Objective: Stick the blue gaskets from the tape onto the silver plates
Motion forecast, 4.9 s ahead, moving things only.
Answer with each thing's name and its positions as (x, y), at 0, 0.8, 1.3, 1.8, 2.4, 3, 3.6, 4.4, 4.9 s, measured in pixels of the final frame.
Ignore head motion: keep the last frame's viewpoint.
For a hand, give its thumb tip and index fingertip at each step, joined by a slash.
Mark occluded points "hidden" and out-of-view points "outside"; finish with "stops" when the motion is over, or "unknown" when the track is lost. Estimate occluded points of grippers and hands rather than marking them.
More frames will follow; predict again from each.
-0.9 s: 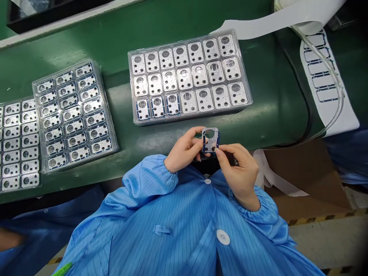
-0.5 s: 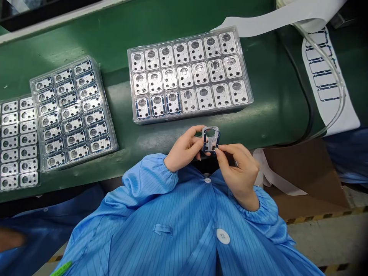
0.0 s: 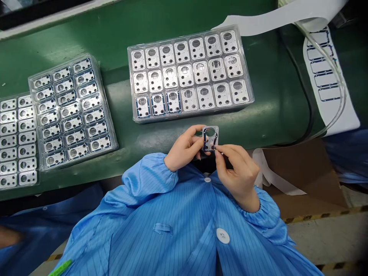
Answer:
silver plate with holes: (210, 138) (209, 135) (210, 136) (211, 137) (212, 139) (213, 141) (213, 142) (213, 145) (211, 154)
blue gasket: (210, 143) (210, 141) (211, 141) (212, 141) (212, 142) (213, 143) (212, 144) (212, 147) (211, 156)
left hand: (209, 138)/(210, 130) (208, 136)/(206, 128) (208, 136)/(206, 129) (209, 137)/(207, 130) (209, 138)/(208, 130) (211, 139)/(211, 132) (208, 134)/(212, 134) (212, 136)/(200, 154) (212, 137)/(210, 147)
right hand: (219, 153)/(213, 149) (223, 155)/(213, 144) (222, 153)/(214, 143) (224, 154)/(216, 141) (224, 149)/(221, 138) (218, 142)/(216, 145) (217, 144)/(216, 145) (219, 147)/(216, 152) (218, 147)/(217, 158)

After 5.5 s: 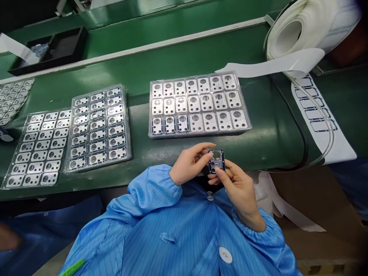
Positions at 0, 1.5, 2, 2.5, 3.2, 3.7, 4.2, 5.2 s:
silver plate with holes: (216, 162) (197, 120) stops
silver plate with holes: (210, 122) (210, 122) (210, 122) (210, 122) (210, 122) (210, 122) (210, 122) (218, 123)
blue gasket: (216, 164) (197, 122) stops
blue gasket: hidden hidden (302, 191) (308, 187) (315, 189) hidden hidden (257, 165)
white backing tape with gaskets: (315, 113) (306, 108) (332, 118) (338, 121) (356, 129) (336, 114) (320, 109) (320, 109)
left hand: (213, 155)/(217, 149) (263, 191)/(266, 193) (290, 200)/(295, 173) (289, 186)/(298, 179) (295, 183)/(299, 182) (292, 202)/(289, 169) (259, 217)/(262, 201) (216, 125)/(221, 116)
right hand: (216, 168)/(213, 159) (299, 154)/(294, 153) (313, 194)/(317, 182) (313, 191)/(312, 189) (334, 193)/(329, 188) (355, 217)/(342, 218) (322, 201)/(325, 200) (259, 172)/(258, 169)

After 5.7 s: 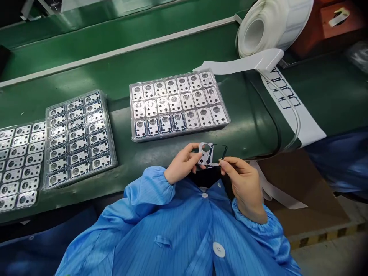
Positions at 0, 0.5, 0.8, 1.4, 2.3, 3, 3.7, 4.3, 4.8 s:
blue gasket: (217, 156) (210, 158) (209, 157) (208, 157) (204, 155) (206, 156) (207, 156) (210, 158) (210, 158)
left hand: (206, 153)/(204, 149) (205, 154)/(205, 149) (206, 154)/(206, 149) (205, 154)/(206, 149) (203, 152)/(202, 147) (203, 153)/(205, 148) (205, 156)/(207, 150) (207, 155)/(212, 153) (212, 162)/(212, 155)
right hand: (220, 163)/(219, 161) (213, 162)/(213, 162) (214, 161)/(212, 162) (214, 161)/(212, 162) (211, 169)/(205, 158) (215, 168)/(209, 157) (222, 162)/(217, 154) (213, 157)/(212, 158) (214, 157)/(213, 160)

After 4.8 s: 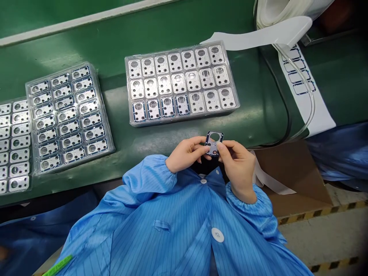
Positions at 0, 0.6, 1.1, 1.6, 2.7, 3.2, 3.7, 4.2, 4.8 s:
silver plate with holes: (213, 143) (209, 159) (219, 154) (198, 100) stops
blue gasket: (213, 146) (209, 162) (218, 156) (198, 102) stops
blue gasket: hidden hidden hidden hidden hidden (293, 156) (306, 151) (319, 152) (304, 152)
white backing tape with gaskets: (302, 84) (302, 84) (302, 84) (302, 84) (286, 84) (305, 88) (309, 86) (304, 91) (309, 84)
left hand: (216, 149)/(216, 142) (214, 143)/(213, 151) (218, 162)/(215, 157) (196, 91)/(198, 92) (244, 169)/(246, 167) (287, 167)/(293, 141) (295, 152)/(301, 144) (295, 152)/(299, 147) (288, 169)/(296, 144)
right hand: (218, 144)/(216, 148) (217, 148)/(214, 157) (227, 145)/(222, 153) (265, 149)/(247, 144) (279, 134)/(279, 134) (296, 164)/(304, 149) (309, 155)/(307, 151) (334, 161)/(334, 153) (349, 185)/(341, 181)

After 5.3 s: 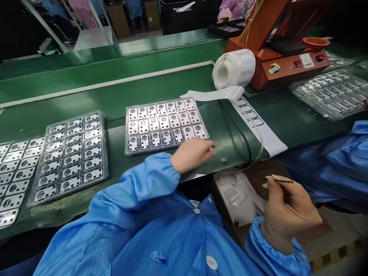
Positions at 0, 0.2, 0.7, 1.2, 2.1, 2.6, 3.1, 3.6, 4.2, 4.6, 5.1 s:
silver plate with holes: (189, 133) (189, 133) (189, 133) (189, 133) (195, 168) (196, 168) (196, 168) (196, 168) stops
blue gasket: (249, 172) (243, 172) (232, 166) (226, 163) (198, 172) (199, 172) (197, 172) (197, 171) (197, 171) (196, 172) (194, 171)
left hand: (213, 154)/(212, 149) (190, 138)/(188, 126) (190, 138)/(188, 123) (190, 136)/(190, 125) (195, 168)/(195, 160) (195, 169)/(196, 159) (195, 170)/(196, 160) (195, 170)/(196, 160) (195, 170)/(196, 160) (195, 169)/(196, 160) (194, 167)/(193, 158)
right hand: (266, 180)/(269, 179) (248, 174)/(248, 173) (234, 172)/(235, 170) (229, 171)/(230, 169) (201, 176)/(201, 175) (202, 177)/(201, 177) (202, 176)/(200, 177) (203, 176)/(200, 176) (203, 177)/(200, 177) (203, 177)/(199, 177) (206, 183)/(195, 174)

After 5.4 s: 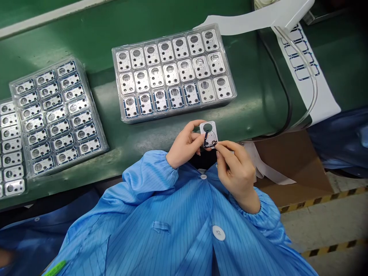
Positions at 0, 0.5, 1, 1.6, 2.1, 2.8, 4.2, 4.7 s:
right hand: (220, 155)/(212, 144) (222, 152)/(216, 147) (221, 150)/(217, 148) (218, 149)/(217, 148) (219, 148)/(217, 148) (219, 152)/(213, 144) (220, 149)/(219, 147) (220, 147)/(218, 148)

